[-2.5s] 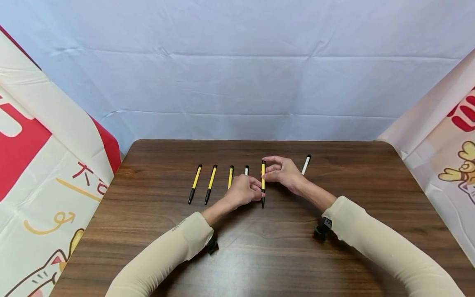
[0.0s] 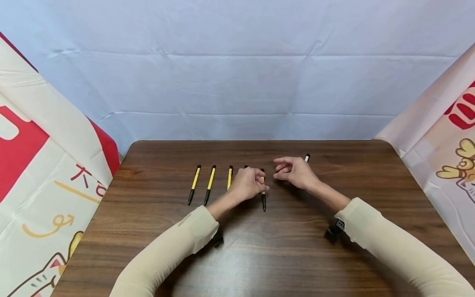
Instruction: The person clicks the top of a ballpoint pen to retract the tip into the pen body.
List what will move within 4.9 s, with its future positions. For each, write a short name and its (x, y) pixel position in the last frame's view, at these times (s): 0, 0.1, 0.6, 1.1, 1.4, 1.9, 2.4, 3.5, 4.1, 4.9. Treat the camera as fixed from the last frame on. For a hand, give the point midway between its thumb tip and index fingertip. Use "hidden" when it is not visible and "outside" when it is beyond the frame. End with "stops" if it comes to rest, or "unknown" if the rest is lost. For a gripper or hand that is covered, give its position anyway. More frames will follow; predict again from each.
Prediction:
left hand: (273, 182) (274, 180) (283, 175) (290, 176) (294, 177) (299, 178) (304, 176) stops
right hand: (280, 169) (282, 167) (293, 162) (305, 158) (313, 155) (315, 155) (313, 155) (309, 159) (308, 158) (309, 154)

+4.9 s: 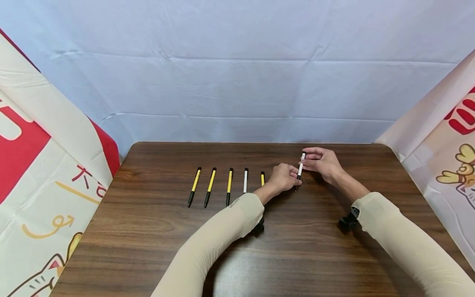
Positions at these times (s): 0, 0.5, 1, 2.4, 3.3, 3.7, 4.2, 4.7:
white ballpoint pen with black grip: (300, 171) (300, 171) (300, 172) (297, 175) (289, 182) (285, 186) (281, 188) (281, 190)
left hand: (306, 179) (307, 178) (308, 177) (305, 181) (298, 190) (292, 195) (288, 198) (287, 199)
right hand: (309, 157) (305, 156) (303, 156) (300, 156) (292, 165) (288, 169) (285, 172) (285, 174)

